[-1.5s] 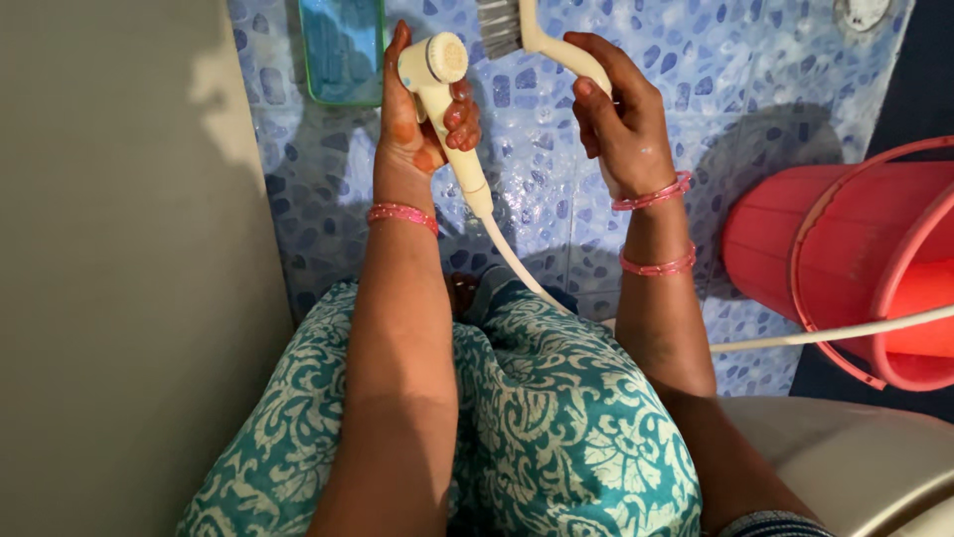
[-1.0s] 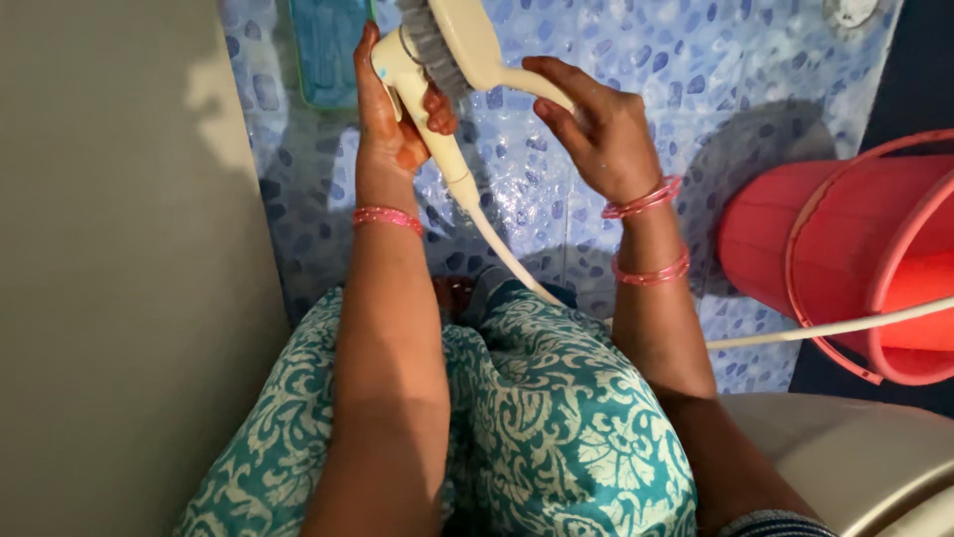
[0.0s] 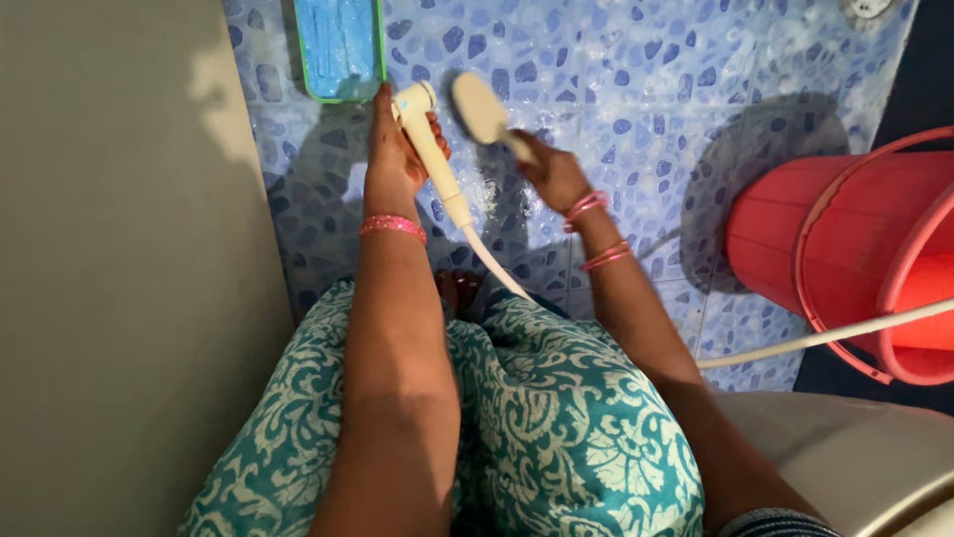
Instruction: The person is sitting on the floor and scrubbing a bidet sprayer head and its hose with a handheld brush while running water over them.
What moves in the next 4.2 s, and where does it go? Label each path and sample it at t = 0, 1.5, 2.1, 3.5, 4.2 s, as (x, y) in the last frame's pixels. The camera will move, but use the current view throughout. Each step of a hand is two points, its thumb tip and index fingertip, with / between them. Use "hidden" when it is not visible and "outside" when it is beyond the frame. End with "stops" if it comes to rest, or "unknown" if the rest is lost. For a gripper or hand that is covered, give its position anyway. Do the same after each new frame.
cream bidet sprayer with hose: (429, 149) (434, 142) (419, 152) (423, 123) (417, 150)
cream scrub brush with handle: (499, 131) (560, 93) (494, 119) (570, 11) (557, 55)
left hand: (378, 81)/(426, 117) (383, 56)/(429, 102) (363, 74)/(408, 120) (357, 43)/(412, 91) (351, 75)/(402, 117)
right hand: (516, 165)/(513, 131) (565, 121)/(570, 95) (510, 149)/(510, 118) (574, 32)/outside (557, 83)/(562, 56)

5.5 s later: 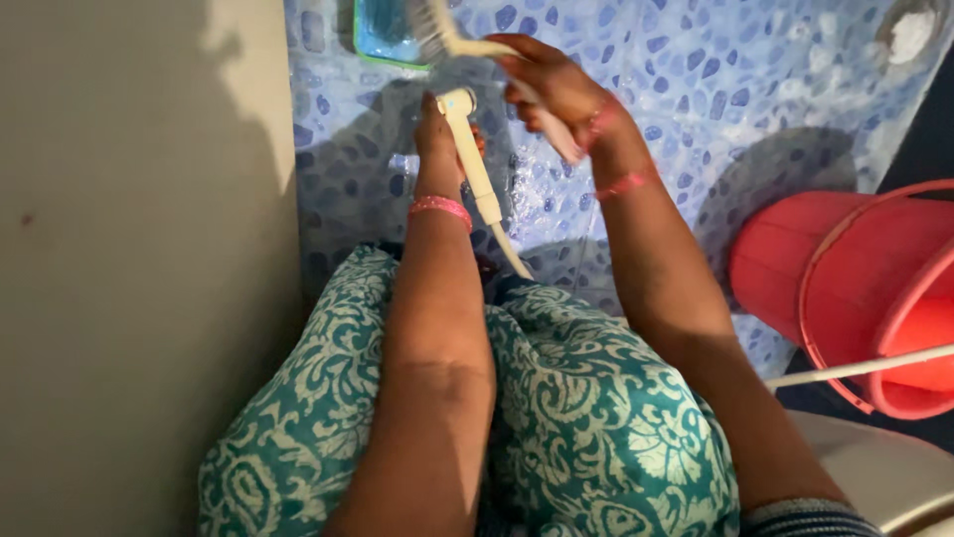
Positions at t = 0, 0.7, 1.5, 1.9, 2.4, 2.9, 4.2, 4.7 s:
cream bidet sprayer with hose: (468, 154) (473, 151) (470, 154) (471, 155) (474, 156) (495, 158) (469, 165) (492, 164)
cream scrub brush with handle: (480, 48) (498, 60) (556, 52) (501, 90) (630, 102) (622, 122) (583, 146) (487, 103)
left hand: (424, 93)/(464, 109) (473, 106)/(475, 116) (469, 110)/(473, 120) (471, 110)/(474, 120) (477, 114)/(478, 124) (509, 117)/(509, 126) (477, 120)/(471, 130) (505, 122)/(507, 130)
right hand: (509, 70)/(491, 52) (508, 92)/(517, 57) (557, 84)/(566, 54) (512, 124)/(520, 89) (627, 125)/(644, 103) (621, 146)/(640, 124) (589, 170)/(599, 153) (513, 171)/(518, 133)

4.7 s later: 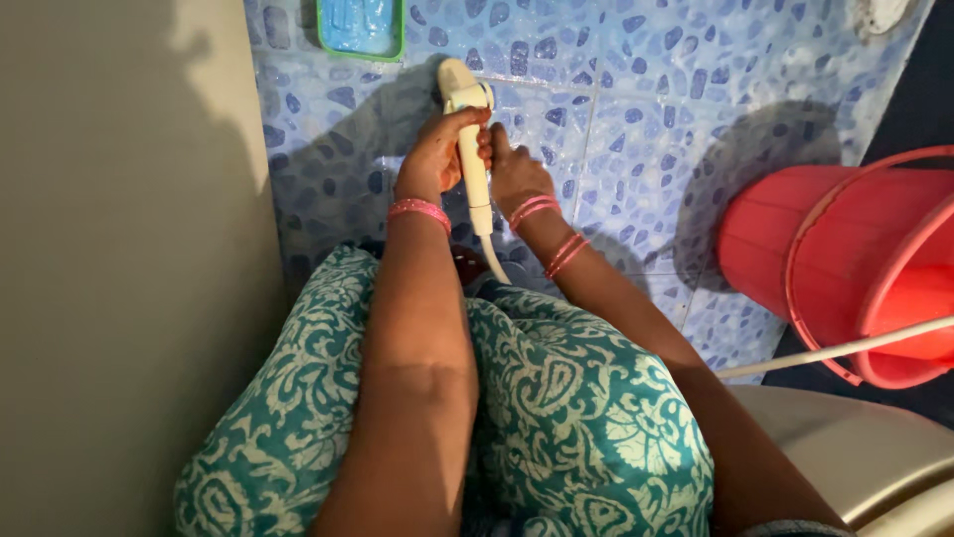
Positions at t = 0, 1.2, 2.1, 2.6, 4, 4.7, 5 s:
cream bidet sprayer with hose: (473, 157) (473, 165) (467, 167) (460, 156) (436, 106) (400, 71) (361, 63)
cream scrub brush with handle: (464, 92) (641, 65) (607, 43) (561, 63) (614, 89) (474, 96) (481, 88)
left hand: (483, 112)/(486, 120) (487, 123)/(487, 129) (477, 127)/(478, 130) (467, 112)/(471, 118) (434, 50)/(436, 74) outside/(388, 36) outside/(344, 47)
right hand: (494, 162)/(497, 122) (637, 73)/(666, 47) (610, 71)/(628, 43) (562, 97)/(579, 67) (607, 111)/(630, 87) (492, 140)/(491, 96) (501, 131)/(498, 81)

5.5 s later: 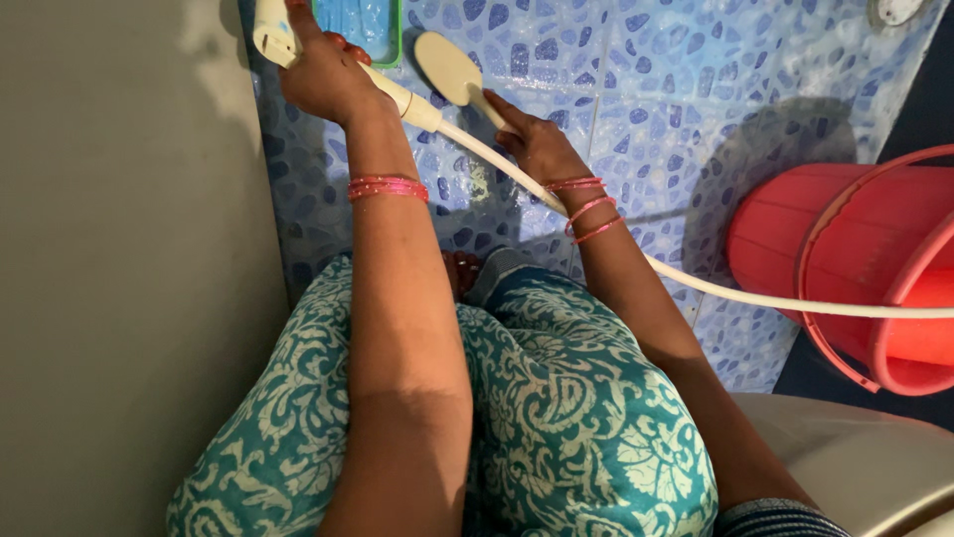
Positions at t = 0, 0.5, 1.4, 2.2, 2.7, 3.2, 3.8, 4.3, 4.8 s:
cream bidet sprayer with hose: (355, 69) (359, 66) outside outside outside (337, 27) (355, 36) (355, 40) (382, 56)
cream scrub brush with handle: (473, 97) (472, 90) hidden hidden outside outside outside outside outside
left hand: outside/(333, 54) outside/(337, 36) outside outside outside outside outside outside outside
right hand: (497, 138)/(489, 87) (498, 125)/(496, 75) outside outside outside outside outside outside outside

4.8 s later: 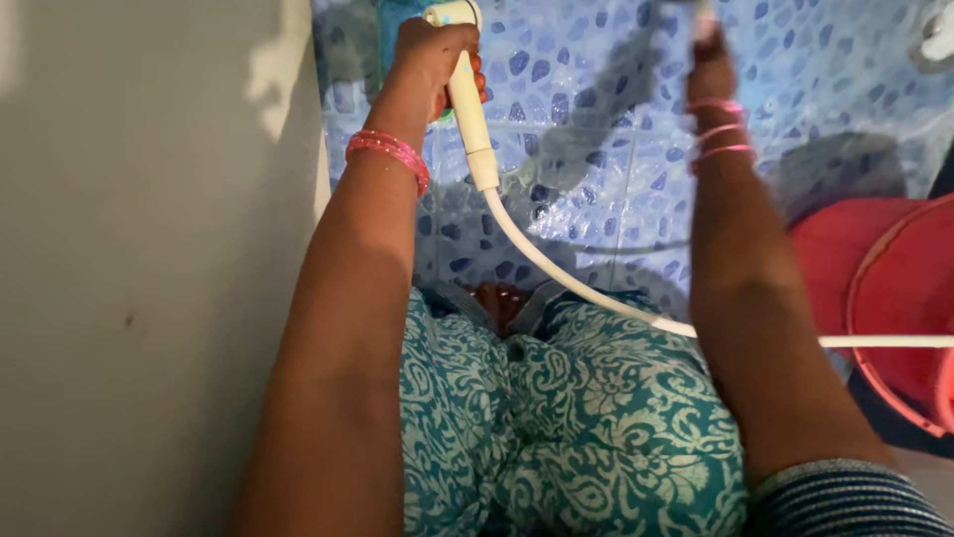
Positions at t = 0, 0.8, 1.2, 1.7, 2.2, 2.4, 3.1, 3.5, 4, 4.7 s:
cream bidet sprayer with hose: (467, 98) (525, 154) (528, 157) (524, 162) (519, 166) (515, 173) (542, 149) (561, 159) (572, 163) (553, 142)
cream scrub brush with handle: (704, 16) (680, 174) (641, 209) (737, 188) (718, 161) (777, 162) (809, 151) (639, 176) (724, 153) (654, 136)
left hand: (478, 40)/(472, 46) (550, 105)/(533, 95) (550, 110)/(538, 103) (550, 119)/(542, 119) (543, 123)/(536, 120) (539, 129)/(531, 127) (569, 107)/(548, 76) (595, 118)/(582, 86) (607, 125)/(594, 99) (571, 96)/(550, 77)
right hand: outside (687, 210)/(703, 211) (661, 242)/(682, 247) (720, 206)/(724, 231) (716, 188)/(739, 209) (765, 171)/(784, 206) (794, 158)/(824, 143) (660, 205)/(676, 198) (722, 185)/(741, 188) (659, 180)/(673, 172)

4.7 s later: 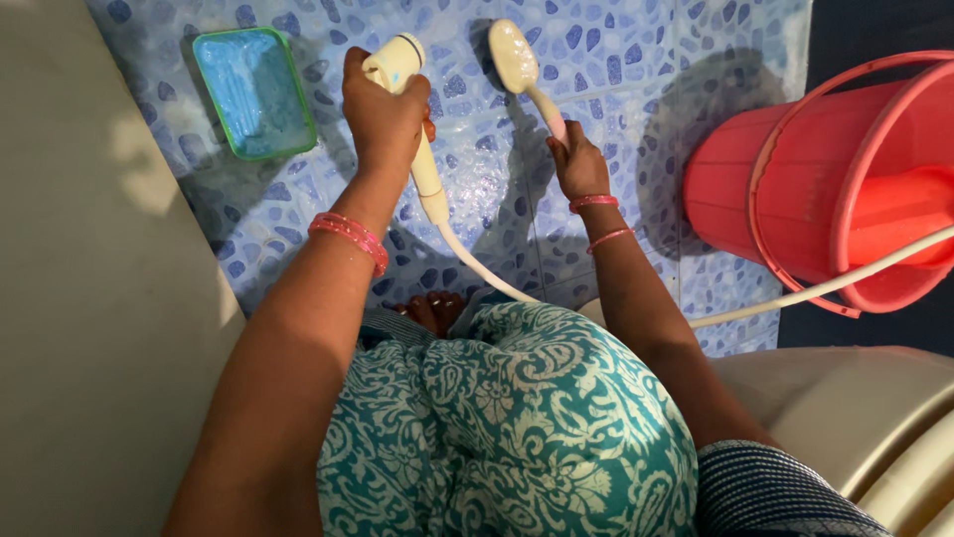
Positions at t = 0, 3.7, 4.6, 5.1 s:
cream bidet sprayer with hose: (416, 134) (358, 110) (233, 192) (244, 202)
cream scrub brush with handle: (532, 90) hidden (478, 85) (295, 66)
left hand: (419, 80)/(389, 64) (345, 46)/(307, 28) (177, 134)/(192, 119) (195, 149)/(204, 144)

